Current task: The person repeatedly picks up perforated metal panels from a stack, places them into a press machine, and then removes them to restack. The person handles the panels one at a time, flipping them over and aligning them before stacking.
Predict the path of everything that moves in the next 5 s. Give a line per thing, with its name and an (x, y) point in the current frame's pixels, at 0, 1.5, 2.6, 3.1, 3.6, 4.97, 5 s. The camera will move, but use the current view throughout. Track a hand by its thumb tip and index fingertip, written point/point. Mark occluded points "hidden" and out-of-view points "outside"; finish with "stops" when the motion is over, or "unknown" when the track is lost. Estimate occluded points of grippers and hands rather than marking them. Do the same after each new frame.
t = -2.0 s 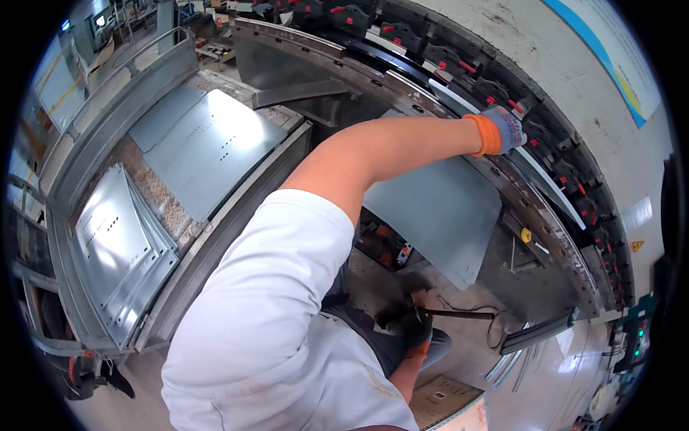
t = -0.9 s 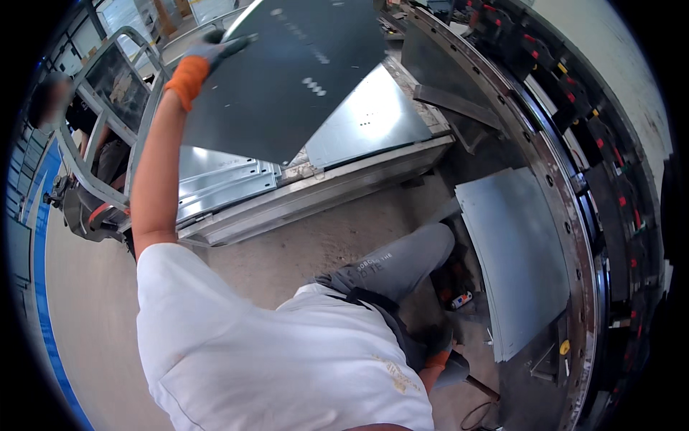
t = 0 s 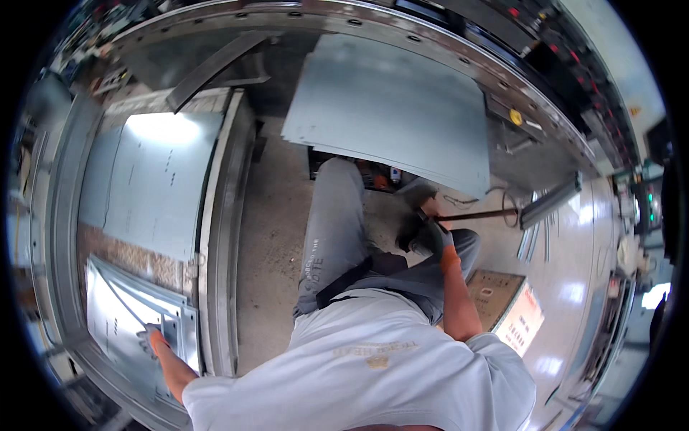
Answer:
perforated metal panel: (393, 108) (447, 144) (434, 89) (432, 90) (432, 91) (464, 10) (465, 8)
left hand: (145, 324)/(139, 336) (337, 153)/(353, 146) (373, 114)/(376, 110) (370, 116)/(375, 112) (373, 116)/(374, 113) outside outside
right hand: (432, 223)/(428, 222) (497, 241)/(498, 227) (510, 175)/(508, 165) (510, 176)/(508, 166) (507, 177)/(505, 167) (514, 204)/(497, 186) (514, 204)/(496, 186)

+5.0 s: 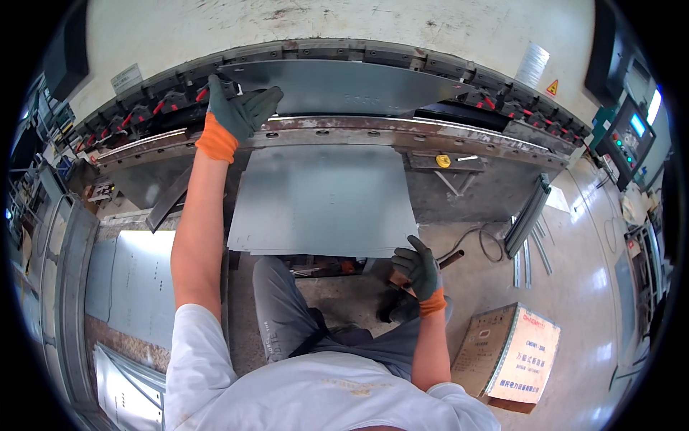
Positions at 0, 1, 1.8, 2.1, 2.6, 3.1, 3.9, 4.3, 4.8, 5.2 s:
perforated metal panel: (344, 88) (346, 90) (414, 193) (419, 189) (344, 160) (347, 156) (346, 156) (345, 155) (348, 155) (346, 145)
left hand: (214, 76)/(267, 88) (232, 75)/(269, 81) (358, 192)/(385, 195) (329, 178)/(336, 173) (281, 201)/(284, 191) (283, 200)/(289, 193) (282, 197)/(292, 191) (282, 197)/(292, 192) (284, 197)/(294, 191) (274, 165)/(287, 159)
right hand: (428, 250)/(411, 239) (418, 254)/(401, 245) (439, 269)/(445, 256) (468, 266)/(475, 254) (430, 209)/(433, 193) (431, 200)/(430, 186) (431, 200)/(430, 188) (432, 200)/(431, 188) (435, 199)/(433, 188) (453, 191)/(431, 184)

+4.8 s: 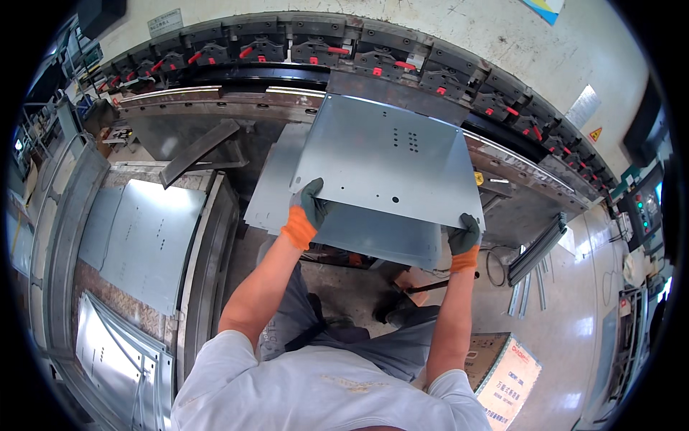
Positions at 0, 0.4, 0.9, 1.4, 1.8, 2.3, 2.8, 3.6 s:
perforated metal panel: (392, 152) (396, 143) (419, 103) (434, 104) (429, 104) (415, 103) (425, 203) (367, 182)
left hand: (317, 181)/(328, 177) (317, 147)/(331, 143) (283, 65)/(331, 84) (314, 68)/(336, 71) (311, 68)/(334, 72) (313, 72)/(335, 72) (368, 231)/(379, 231) (291, 224)/(295, 214)
right hand: (465, 217)/(466, 205) (488, 215)/(468, 202) (451, 266)/(438, 256) (429, 280)/(418, 269) (424, 281)/(414, 272) (420, 282)/(407, 274) (419, 282)/(412, 269) (426, 259)/(423, 251)

